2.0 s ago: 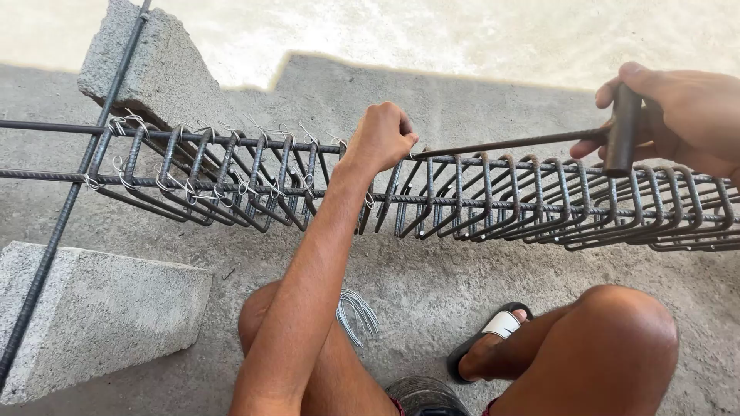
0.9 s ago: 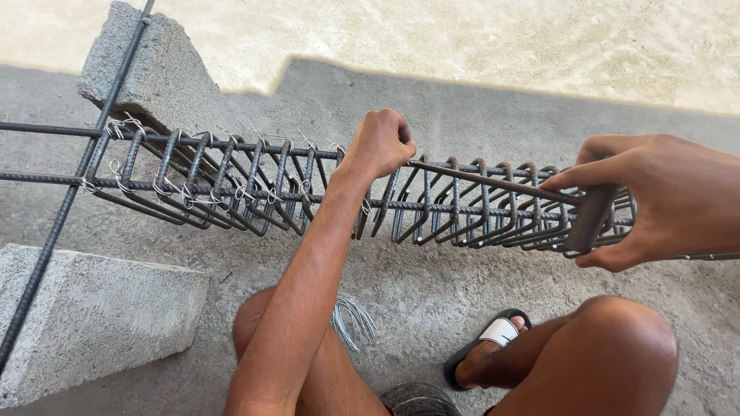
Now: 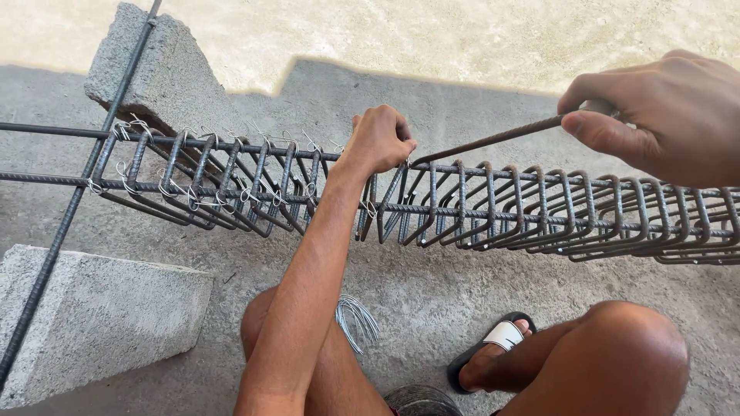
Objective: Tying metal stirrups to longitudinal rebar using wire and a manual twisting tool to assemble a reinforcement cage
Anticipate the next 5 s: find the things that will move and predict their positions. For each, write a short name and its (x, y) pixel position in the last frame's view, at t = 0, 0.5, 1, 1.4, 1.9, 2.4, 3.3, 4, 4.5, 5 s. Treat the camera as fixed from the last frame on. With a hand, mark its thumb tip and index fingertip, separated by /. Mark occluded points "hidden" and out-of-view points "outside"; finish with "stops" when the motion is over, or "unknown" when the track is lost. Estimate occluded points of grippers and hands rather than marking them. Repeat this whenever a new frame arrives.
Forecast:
T-handled steel twisting hook: (515, 133) (507, 140) (499, 139) (491, 164) (485, 153) (497, 142) (596, 138) (555, 162) (506, 210) (460, 290)
rectangular steel stirrup: (388, 200) (388, 200) (382, 199) (387, 199) (379, 200) hidden hidden (396, 207) (405, 203) (404, 205)
left hand: (414, 146)/(409, 150) (412, 145)/(410, 149) (407, 142)/(405, 147) (402, 143)/(401, 147) (407, 150)/(403, 158) (406, 148)/(406, 157) (398, 192)/(387, 193) (399, 197)/(383, 208) (414, 195)/(397, 211) (408, 178)/(400, 202)
right hand: (574, 125)/(580, 116) (570, 95)/(591, 156) (533, 174)/(554, 133) (559, 202)/(540, 142) (547, 178)/(574, 170) (568, 143)/(583, 151) (686, 187)/(652, 174) (605, 230)/(584, 209) (507, 296)/(501, 271) (470, 371)/(461, 345)

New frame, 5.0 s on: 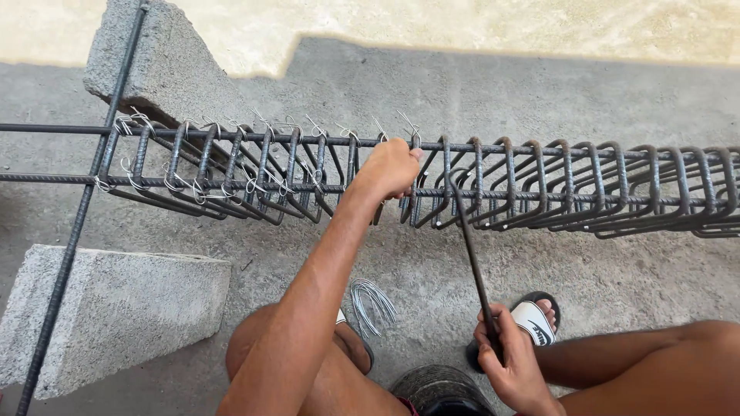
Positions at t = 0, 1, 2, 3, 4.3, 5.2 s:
T-handled steel twisting hook: (475, 268) (438, 299) (411, 198) (413, 197) (422, 233) (419, 214)
left hand: (417, 154)/(409, 180) (410, 146)/(402, 169) (405, 174)/(402, 198) (406, 176)/(396, 184) (395, 177)/(387, 158) (392, 183)/(377, 146)
right hand: (488, 350)/(478, 324) (449, 384)/(440, 358) (408, 260)/(400, 231) (404, 255)/(399, 230) (420, 301)/(412, 275) (410, 275)/(407, 252)

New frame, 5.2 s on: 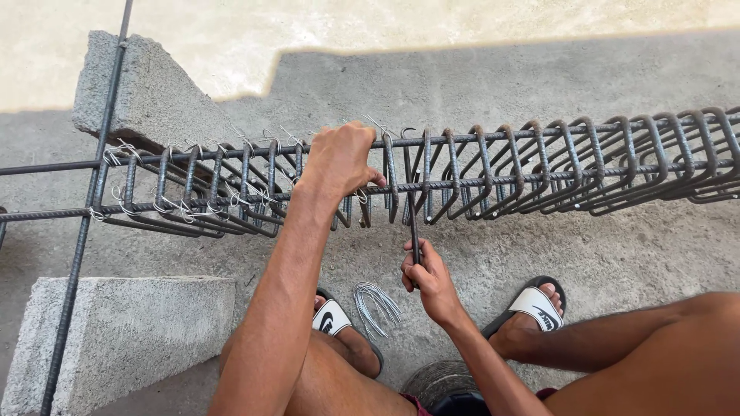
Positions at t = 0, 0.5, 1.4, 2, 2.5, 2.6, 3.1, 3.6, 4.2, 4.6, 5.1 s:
T-handled steel twisting hook: (412, 210) (400, 210) (413, 236) (400, 227) (391, 227) (390, 228) (438, 269) (467, 188) (448, 179) (456, 177) (463, 177)
left hand: (383, 183)/(365, 147) (382, 169)/(380, 146) (407, 176)/(385, 174) (406, 176)/(386, 176) (401, 175)/(382, 176) (401, 175)/(383, 174) (421, 164)/(406, 169) (429, 164)/(418, 178) (428, 170)/(417, 187) (427, 171)/(416, 190) (432, 175)/(415, 178)
right hand: (408, 271)/(404, 249) (407, 271)/(403, 248) (440, 272)/(423, 248) (419, 270)/(407, 245) (428, 276)/(416, 254) (425, 277)/(419, 259) (485, 348)/(467, 321) (486, 259)/(466, 234) (459, 239)/(442, 217) stops

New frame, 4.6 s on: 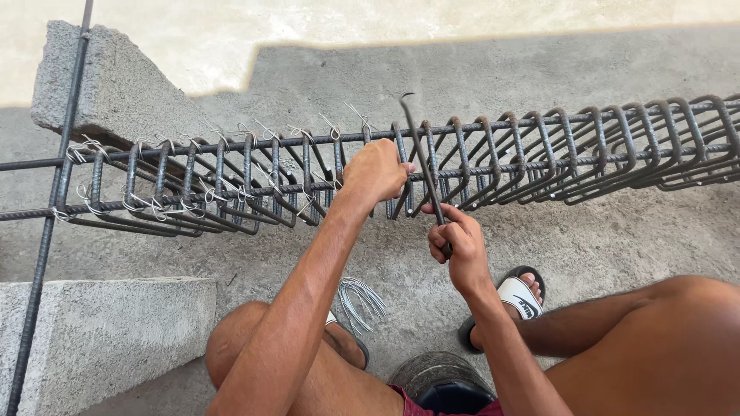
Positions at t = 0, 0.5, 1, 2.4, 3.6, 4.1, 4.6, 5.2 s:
T-handled steel twisting hook: (425, 173) (430, 173) (423, 173) (435, 292) stops
thin silver tie wire: hidden hidden hidden hidden hidden (376, 322) (368, 290) (495, 161)
left hand: (406, 168)/(396, 187) (411, 172)/(395, 176) (397, 159)/(387, 174) (293, 286)/(284, 277) (296, 289)/(276, 289) (301, 285)/(279, 281) (286, 285)/(267, 280) (462, 154)/(458, 191)
right hand: (441, 231)/(422, 211) (440, 234)/(424, 213) (432, 237)/(417, 215) (439, 324)/(455, 318) (384, 332)/(389, 335) (381, 342)/(383, 340) (379, 323)/(385, 325) (489, 212)/(505, 216)

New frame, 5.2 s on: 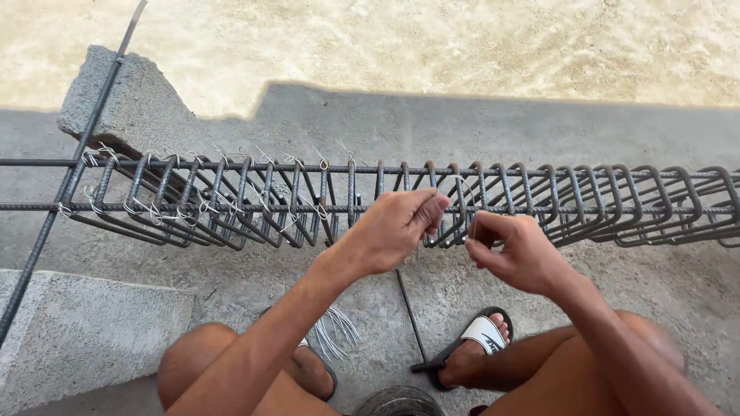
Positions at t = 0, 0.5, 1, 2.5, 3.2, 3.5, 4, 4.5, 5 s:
thin silver tie wire: (471, 205) (430, 174) (419, 203) (429, 183) (424, 188) (420, 186) (416, 187) (413, 186) (410, 185)
left hand: (442, 197)/(438, 228) (409, 147)/(439, 155) (406, 150)/(420, 185) (408, 139)/(445, 150) (423, 152)/(441, 156) (418, 151)/(435, 161) (411, 150)/(426, 165) (402, 149)/(418, 164) (396, 148)/(409, 163)
right hand: (465, 249)/(478, 253) (434, 225)/(444, 231) (407, 242)/(423, 251) (427, 208)/(412, 223) (422, 208)/(415, 234) (421, 208)/(411, 229) (418, 210)/(415, 236) stops

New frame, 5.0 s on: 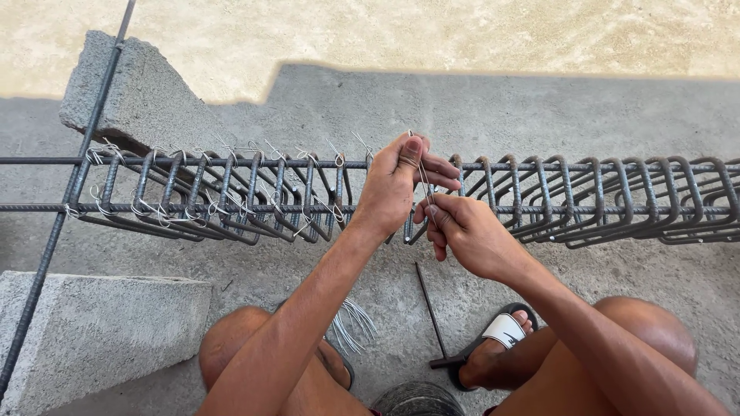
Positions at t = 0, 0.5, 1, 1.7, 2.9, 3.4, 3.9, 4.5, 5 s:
thin silver tie wire: (423, 178) (426, 180) (426, 177) (422, 179) (432, 159) (402, 177) (392, 186) stops
left hand: (408, 135)/(423, 153) (400, 131)/(419, 149) (397, 130)/(427, 143) (395, 131)/(418, 149) (438, 164)/(449, 170) (392, 142)/(418, 162) (372, 147)/(393, 167) (364, 143)/(386, 167) (363, 139)/(405, 151)
right hand: (433, 209)/(424, 235) (442, 201)/(426, 227) (441, 206)/(429, 217) (433, 241)/(432, 229) (433, 218)/(426, 214) (404, 241)/(399, 240) (401, 245)/(395, 246) (401, 239)/(395, 241) (398, 244)/(391, 244)

